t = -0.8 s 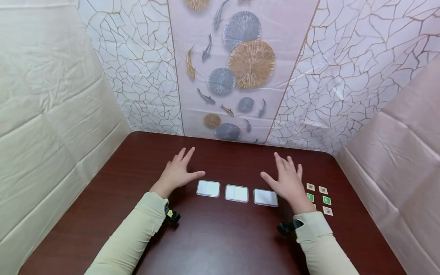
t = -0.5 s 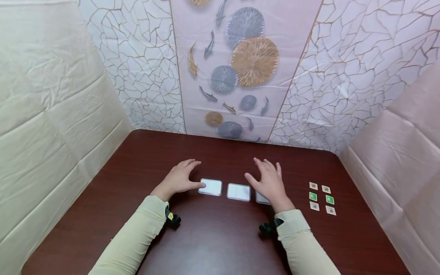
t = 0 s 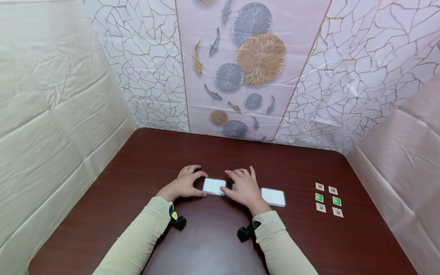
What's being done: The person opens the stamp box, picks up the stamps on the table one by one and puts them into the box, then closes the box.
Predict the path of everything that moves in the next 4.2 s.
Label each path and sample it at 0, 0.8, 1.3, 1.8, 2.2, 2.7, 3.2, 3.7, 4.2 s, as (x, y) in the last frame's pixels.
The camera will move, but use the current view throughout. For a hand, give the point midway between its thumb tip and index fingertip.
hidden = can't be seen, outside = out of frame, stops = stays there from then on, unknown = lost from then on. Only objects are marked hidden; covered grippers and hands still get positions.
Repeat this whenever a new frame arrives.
clear plastic box lid: (214, 186) (214, 185) (220, 166) stops
left hand: (211, 185) (211, 186) (211, 185) (211, 186) (211, 185) (211, 185) (215, 184) (238, 189) (242, 190)
right hand: (228, 178) (221, 184) (226, 168) (224, 168) (224, 169) (224, 168) (242, 168) (253, 187) (252, 193)

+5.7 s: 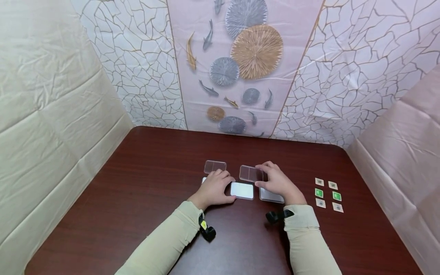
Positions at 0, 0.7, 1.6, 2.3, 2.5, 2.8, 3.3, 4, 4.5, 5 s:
clear plastic box lid: (252, 173) (244, 172) stops
clear plastic box lid: (272, 194) (272, 194) (272, 194) (272, 194) (272, 194) (272, 194) (273, 193) (271, 174) stops
left hand: (239, 188) (239, 188) (238, 188) (251, 188) (259, 189) (264, 191) stops
right hand: (259, 174) (251, 170) (250, 169) (276, 184) (276, 191) (277, 193) (279, 191) (276, 174) (276, 172) (316, 169)

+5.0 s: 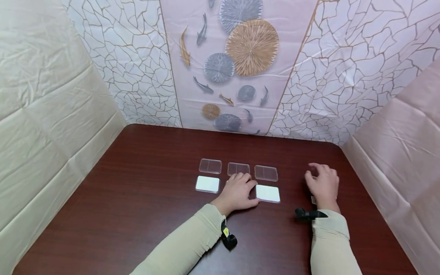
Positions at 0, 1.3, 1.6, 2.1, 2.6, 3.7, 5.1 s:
cream and brown stamp: hidden (314, 178) (315, 178) (315, 179) (312, 178) (279, 184) (263, 190)
right hand: (312, 167) (318, 175) (318, 174) (318, 175) (316, 174) (284, 179) (265, 188)

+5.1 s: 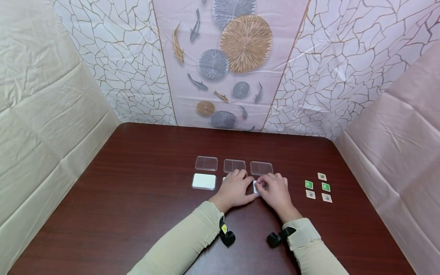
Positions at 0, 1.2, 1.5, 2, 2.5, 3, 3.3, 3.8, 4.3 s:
right hand: (261, 184) (261, 184) (262, 184) (277, 173) (321, 168) (327, 172) stops

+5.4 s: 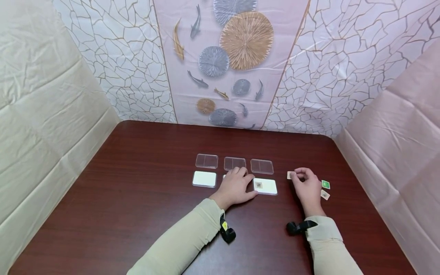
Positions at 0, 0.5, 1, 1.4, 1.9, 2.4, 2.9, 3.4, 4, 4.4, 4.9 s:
cream and brown stamp: (291, 175) (276, 180) (272, 184) stops
left hand: (259, 184) (259, 184) (259, 184) (259, 184) (259, 184) (259, 184) (259, 183) (244, 181) (233, 181) stops
right hand: (297, 171) (281, 178) (276, 181) (275, 182) (274, 183) (274, 183) (277, 179) (306, 173) (311, 178) stops

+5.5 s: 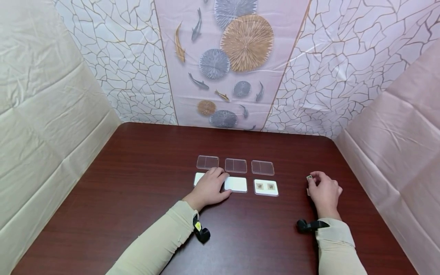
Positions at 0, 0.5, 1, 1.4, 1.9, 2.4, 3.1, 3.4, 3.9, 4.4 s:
green stamp: (309, 178) (293, 175) (269, 173) (247, 177) (231, 182) stops
right hand: (314, 175) (301, 172) (277, 170) (254, 173) (237, 176) (235, 177) (233, 178) (235, 176) (281, 168) (329, 178)

